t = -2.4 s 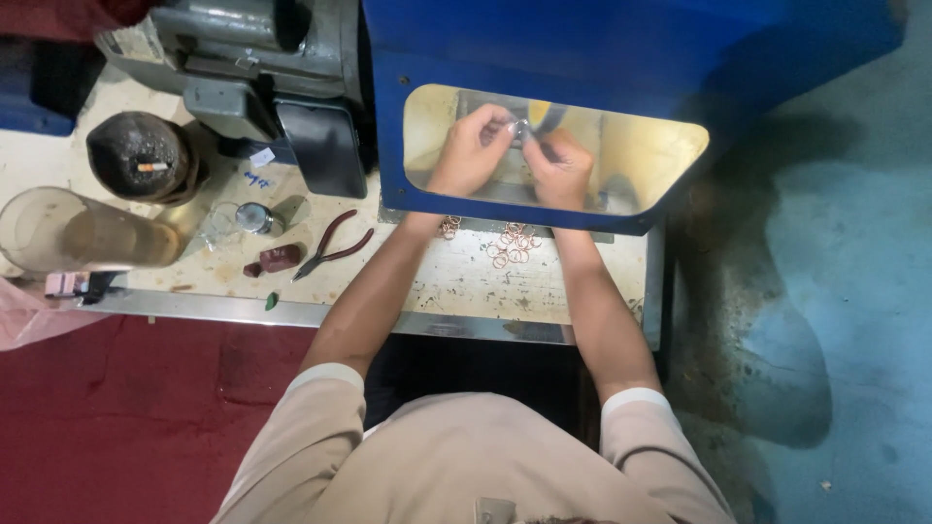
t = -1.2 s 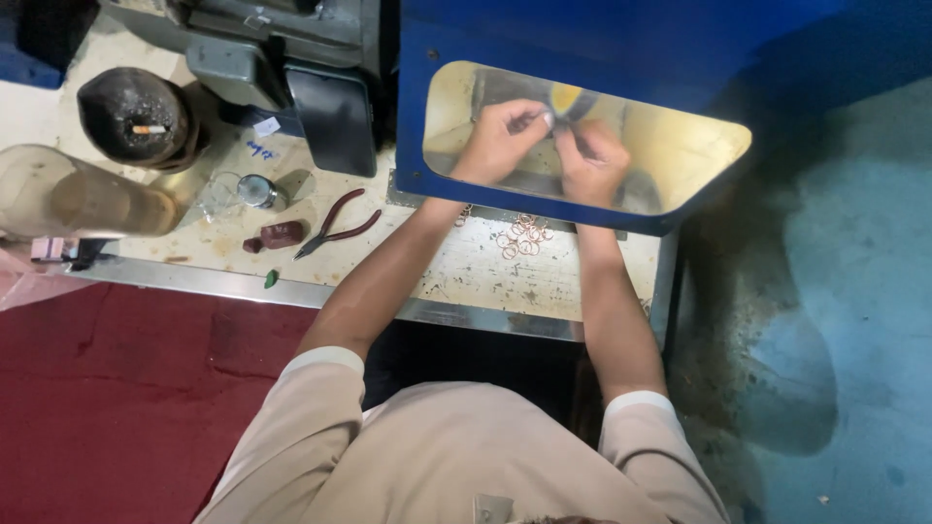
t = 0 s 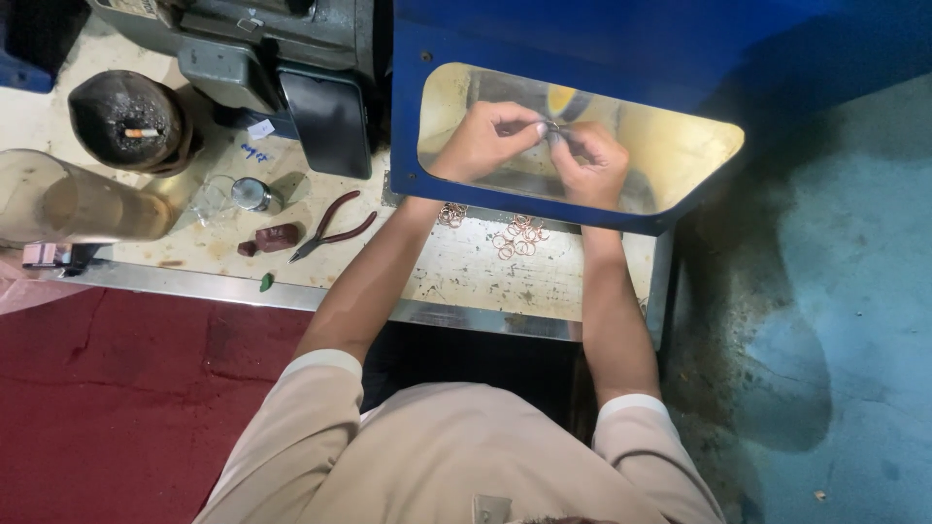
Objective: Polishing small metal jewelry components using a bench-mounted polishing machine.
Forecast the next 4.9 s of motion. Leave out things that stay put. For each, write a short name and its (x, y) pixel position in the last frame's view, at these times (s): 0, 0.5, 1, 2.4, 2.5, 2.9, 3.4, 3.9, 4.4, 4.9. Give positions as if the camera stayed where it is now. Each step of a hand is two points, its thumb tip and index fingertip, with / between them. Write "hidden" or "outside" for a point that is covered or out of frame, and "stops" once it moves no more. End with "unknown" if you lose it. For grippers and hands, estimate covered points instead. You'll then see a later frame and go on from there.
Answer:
left hand: (547, 128)/(552, 118) (546, 116)/(554, 111) (485, 87)/(499, 90) (536, 127)/(542, 124) (536, 125)/(543, 121) (539, 121)/(543, 115) (537, 116)/(541, 112) (540, 117)/(542, 111) (538, 119)/(543, 116) (534, 119)/(538, 121)
right hand: (551, 132)/(555, 132) (552, 121)/(552, 137) (496, 199)/(496, 203) (543, 132)/(544, 127) (542, 133)/(544, 131) (544, 128)/(544, 129) (546, 124)/(544, 127) (550, 125)/(547, 131) (543, 124)/(542, 126) (542, 133)/(549, 126)

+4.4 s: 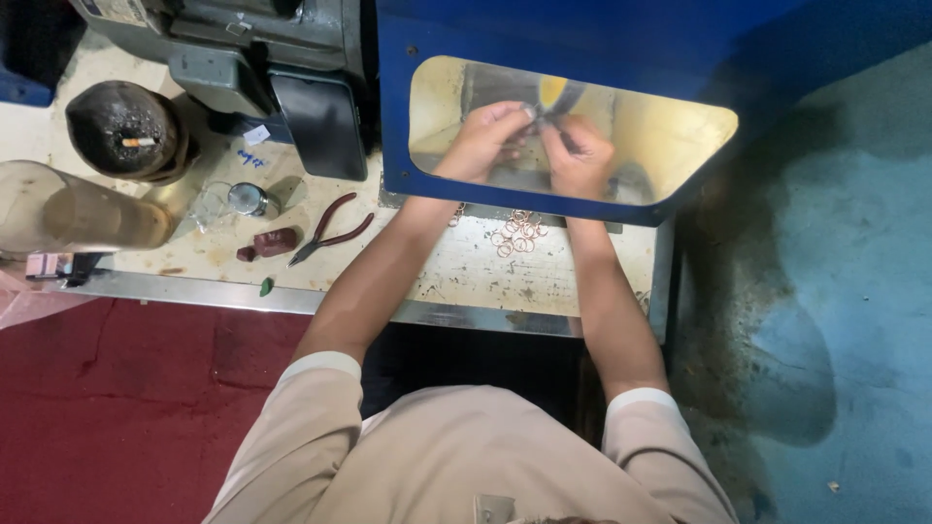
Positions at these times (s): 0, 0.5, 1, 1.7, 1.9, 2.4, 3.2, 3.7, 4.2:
small metal ring: (536, 118) (534, 121) (535, 118) (532, 114) (532, 108) (531, 182) (528, 326) (540, 323) (524, 320)
left hand: (533, 116)/(539, 113) (529, 115)/(533, 118) (531, 115)/(534, 114) (530, 110)/(535, 109) (530, 106)/(537, 105) (484, 78)/(495, 89) (494, 85)/(503, 94) stops
right hand: (538, 121)/(537, 122) (537, 129)/(544, 122) (534, 121)/(539, 113) (533, 114)/(536, 114) (531, 110)/(532, 115) (490, 248)/(487, 242) (520, 323)/(535, 328) (535, 315)/(523, 309) (519, 312)/(517, 306)

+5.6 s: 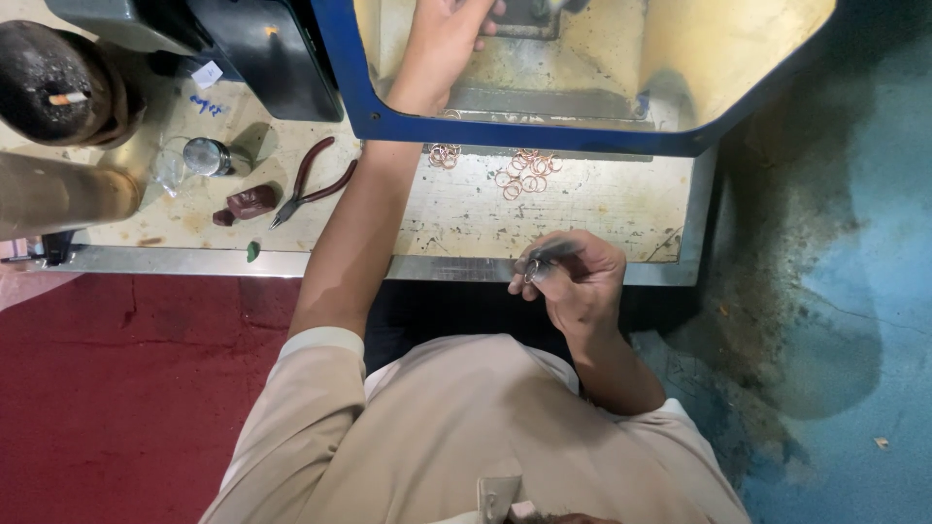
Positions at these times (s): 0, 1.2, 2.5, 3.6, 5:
small metal ring: (534, 268) (538, 12) (553, 5) hidden hidden
left hand: outside (533, 10)/(533, 10) (538, 5)/(541, 2) outside (518, 12)/(523, 16)
right hand: (533, 261)/(528, 256) (543, 15)/(544, 12) (549, 5)/(553, 6) (515, 184)/(526, 142) (529, 33)/(544, 23)

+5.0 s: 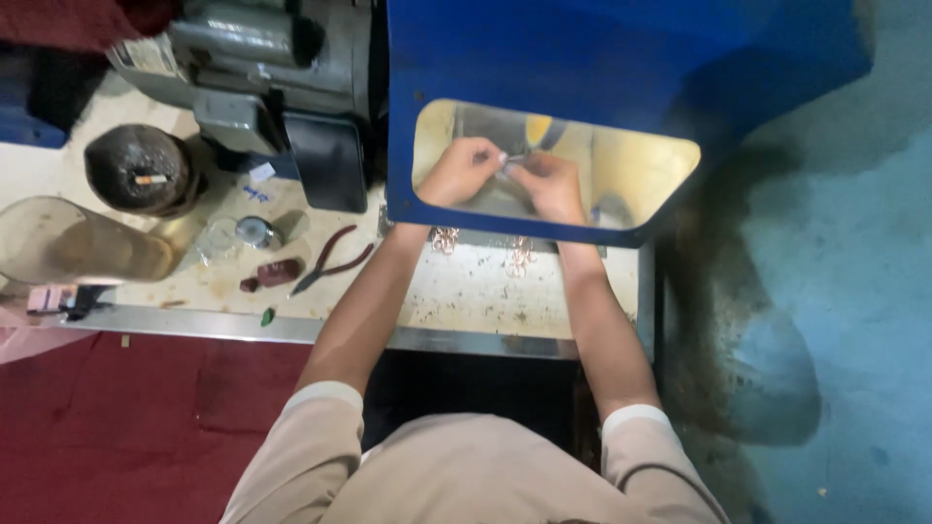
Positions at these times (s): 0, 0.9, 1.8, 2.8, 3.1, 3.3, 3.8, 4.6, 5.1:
small metal ring: (508, 162) hidden (493, 126) (513, 151) (513, 148) (527, 160) (523, 145) (521, 159) (520, 144)
left hand: (501, 156)/(504, 158) (457, 108)/(458, 130) (496, 124)/(489, 118) (516, 143)/(515, 138) (517, 144)/(516, 138) (528, 159)/(531, 152) (527, 142)/(527, 135) (522, 156)/(528, 146) (526, 145)/(525, 138)
right hand: (508, 169)/(518, 164) (454, 167)/(456, 155) (520, 159)/(553, 130) (509, 154)/(514, 158) (514, 152)/(518, 160) (532, 161)/(539, 173) (529, 153)/(530, 158) (521, 163)/(529, 169) (525, 150)/(528, 158)

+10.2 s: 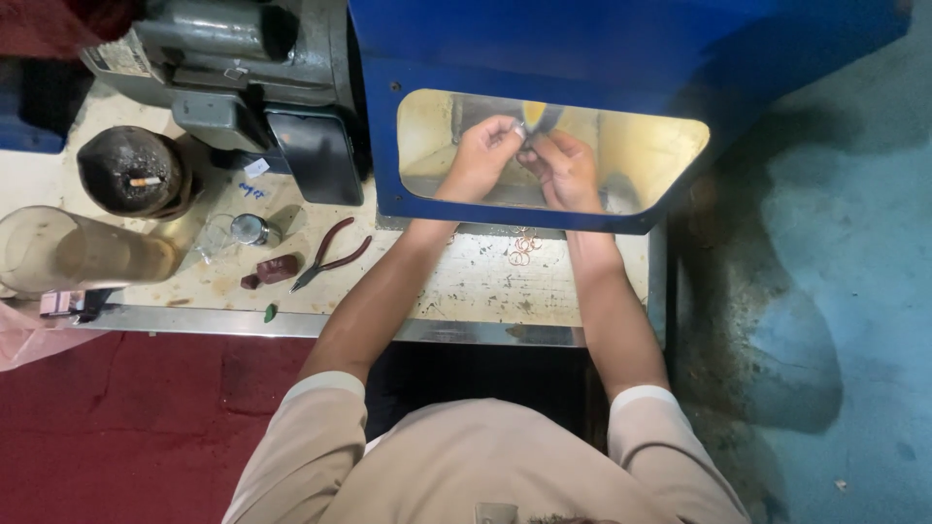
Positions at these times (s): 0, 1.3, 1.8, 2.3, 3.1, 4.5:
small metal ring: (521, 132) (476, 104) (474, 103) (481, 101) (489, 112) (523, 131)
dark green polishing compound lump: hidden (496, 192) (496, 194) (510, 168) hidden hidden
left hand: (527, 132)/(532, 129) (480, 103)/(476, 118) (474, 100)/(471, 115) (484, 98)/(470, 97) (498, 110)/(489, 103) (526, 125)/(526, 118)
right hand: (529, 138)/(532, 143) (493, 215)/(486, 197) (492, 218)/(486, 202) (501, 183)/(507, 166) (491, 214)/(489, 196) (527, 133)/(533, 140)

